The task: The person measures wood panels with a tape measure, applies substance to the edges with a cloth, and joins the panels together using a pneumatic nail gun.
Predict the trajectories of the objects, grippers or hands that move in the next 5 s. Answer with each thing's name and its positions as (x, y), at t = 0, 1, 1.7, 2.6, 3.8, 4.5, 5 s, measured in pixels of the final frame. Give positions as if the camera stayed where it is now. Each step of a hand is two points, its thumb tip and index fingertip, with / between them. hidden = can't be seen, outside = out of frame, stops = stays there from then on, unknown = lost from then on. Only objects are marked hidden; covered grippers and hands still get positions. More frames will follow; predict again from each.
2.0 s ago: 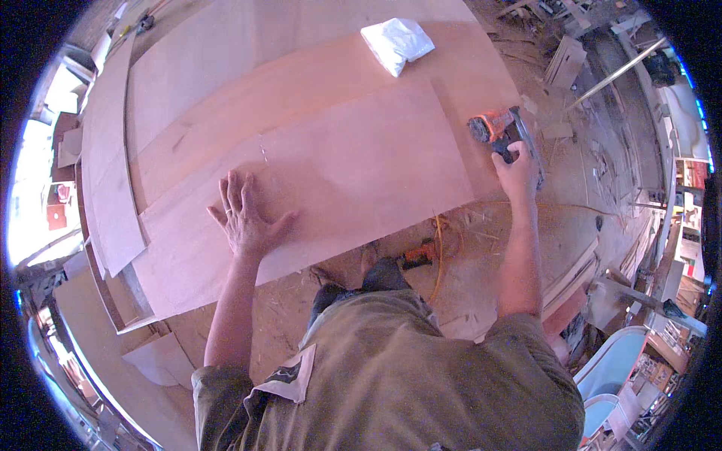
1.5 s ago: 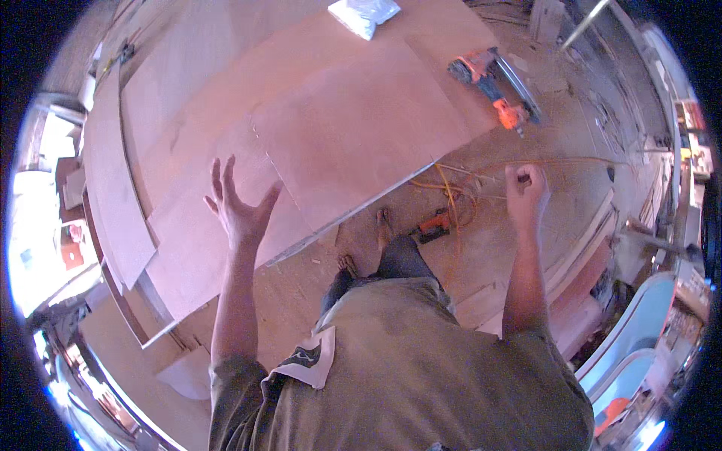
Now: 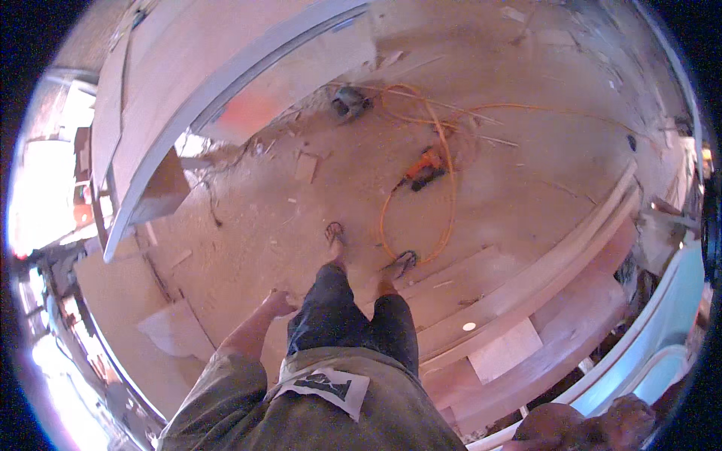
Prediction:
orange pneumatic nail gun with air hose: (425, 168) (425, 168) (425, 168) (427, 170) (431, 166) (469, 181) (509, 139)
left hand: (297, 307)/(288, 292) (275, 299)/(271, 290) (288, 257)/(279, 251) (316, 193)/(305, 169) (318, 201)/(306, 176) (330, 224)/(320, 211) (192, 76)/(188, 64)
right hand: (539, 430)/(567, 404) outside (433, 275)/(435, 277) (405, 169)/(409, 170) (410, 171)/(418, 171) (458, 198)/(475, 193) (488, 156)/(524, 143)

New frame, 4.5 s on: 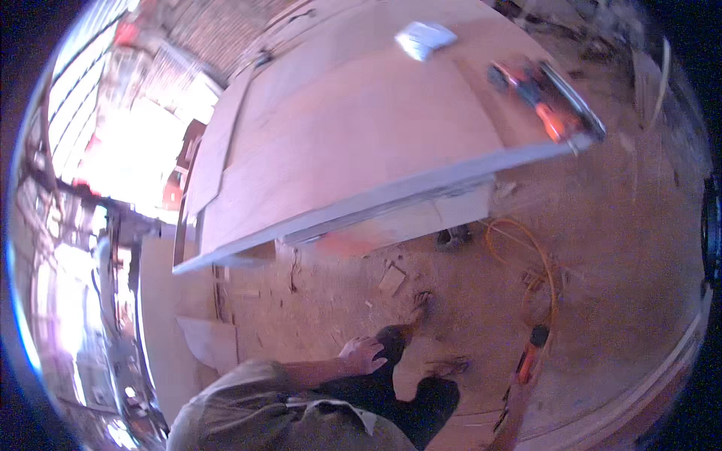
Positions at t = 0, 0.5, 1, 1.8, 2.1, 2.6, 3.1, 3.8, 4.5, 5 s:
orange pneumatic nail gun with air hose: (530, 355) (567, 373) (365, 182) (332, 109) (334, 107) (336, 108) (370, 150) (341, 222) (343, 222) (349, 224)
left hand: (385, 359)/(382, 343) (293, 187)/(291, 171) (331, 180)/(338, 147) (334, 180)/(343, 158) (336, 183)/(345, 158) (333, 183)/(341, 155) (333, 175)/(344, 158) (328, 170)/(338, 151) stops
right hand: (514, 368)/(533, 365) (538, 389)/(581, 375) (337, 181)/(367, 179) (313, 112)/(325, 116) (313, 111)/(325, 115) (316, 117)/(326, 119) (343, 152)/(358, 151) (331, 237)/(350, 221) (331, 234)/(349, 220) (337, 235)/(356, 220)

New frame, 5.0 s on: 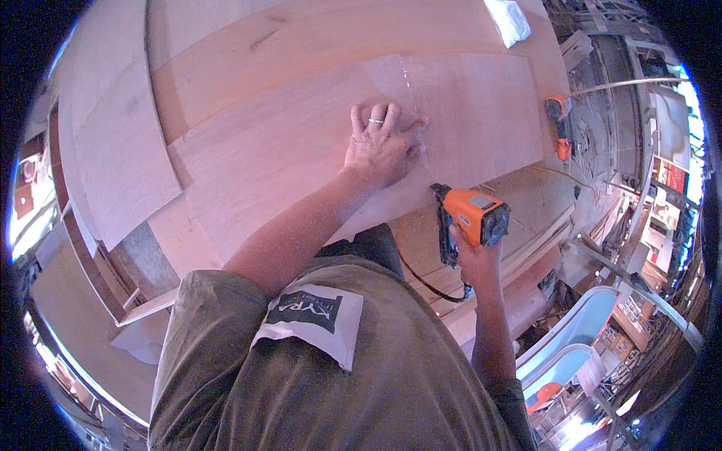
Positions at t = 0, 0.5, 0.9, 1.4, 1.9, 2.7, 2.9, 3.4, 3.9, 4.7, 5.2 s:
orange pneumatic nail gun with air hose: (470, 221) (474, 201) (474, 190) (476, 191) (477, 187) (473, 157) (473, 156) (497, 164) (529, 149) (464, 98) (463, 98)
left hand: (417, 146)/(422, 119) (406, 154)/(416, 125) (413, 151)/(420, 125) (411, 156)/(427, 126) (412, 153)/(419, 122) (328, 190)/(320, 153) (327, 191)/(320, 154) (327, 188)/(317, 151) (330, 188)/(307, 152) (340, 215)/(320, 183) (343, 221)/(323, 186)
right hand: (456, 229)/(466, 213) (459, 209)/(467, 197) (453, 196)/(462, 183) (455, 200)/(465, 183) (457, 196)/(465, 184) (455, 164)/(459, 158) (452, 160)/(457, 152) (493, 170)/(490, 173) (544, 153)/(536, 151) (451, 98)/(459, 107) (445, 99)/(453, 107)

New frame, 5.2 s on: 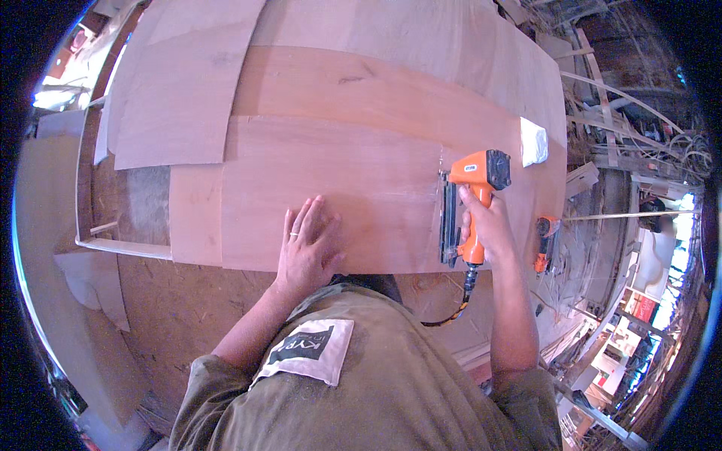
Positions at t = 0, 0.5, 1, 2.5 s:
orange pneumatic nail gun with air hose: (474, 195) (471, 197) (576, 190) (545, 244)
left hand: (340, 257)/(338, 221) (342, 253)/(336, 221) (310, 250)/(287, 221) (260, 367)/(262, 372)
right hand: (462, 190)/(465, 199) (463, 202)/(463, 205) (583, 211)/(588, 185) (275, 149)/(288, 151)

